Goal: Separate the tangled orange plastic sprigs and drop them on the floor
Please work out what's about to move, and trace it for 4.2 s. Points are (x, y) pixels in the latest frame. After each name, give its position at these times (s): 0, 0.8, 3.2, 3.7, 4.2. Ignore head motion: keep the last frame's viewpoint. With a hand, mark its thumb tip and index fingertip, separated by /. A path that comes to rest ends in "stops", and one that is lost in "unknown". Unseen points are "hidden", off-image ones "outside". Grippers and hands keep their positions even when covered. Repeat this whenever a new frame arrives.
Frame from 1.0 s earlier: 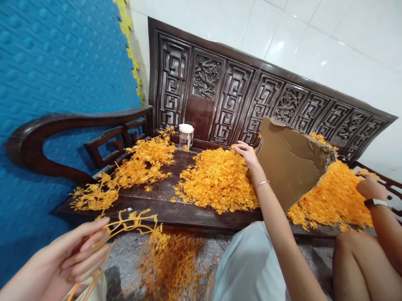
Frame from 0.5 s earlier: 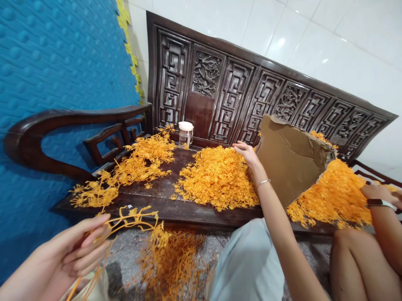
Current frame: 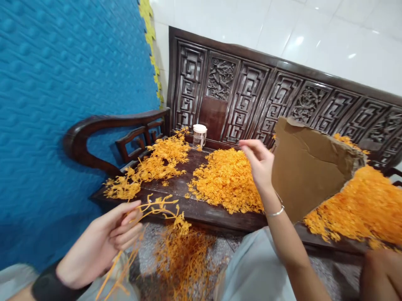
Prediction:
small orange plastic leaf cluster: (181, 224) (204, 199) (243, 149) hidden hidden
left hand: (139, 201)/(120, 226) (149, 200)/(132, 224) unknown
right hand: (244, 150)/(239, 143) (208, 192)/(200, 194) (245, 145)/(247, 148) (245, 147)/(247, 149) (243, 160)/(242, 161)

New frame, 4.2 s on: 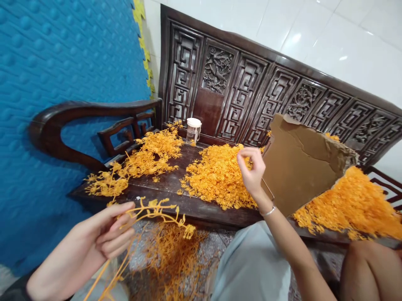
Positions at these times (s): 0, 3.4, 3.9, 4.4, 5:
small orange plastic leaf cluster: (188, 231) (242, 147) (240, 147) hidden hidden
right hand: (240, 156)/(240, 158) (249, 150)/(247, 146) (253, 147)/(253, 145) (214, 203)/(207, 195) (169, 204)/(158, 210)

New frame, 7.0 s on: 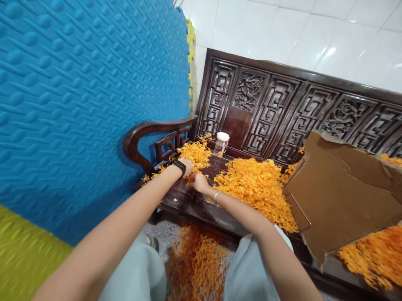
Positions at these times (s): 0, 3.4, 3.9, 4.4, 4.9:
right hand: (191, 185)/(190, 184) (278, 161)/(277, 160) (281, 156)/(280, 156) (232, 186)/(230, 190) (209, 181)/(205, 173)

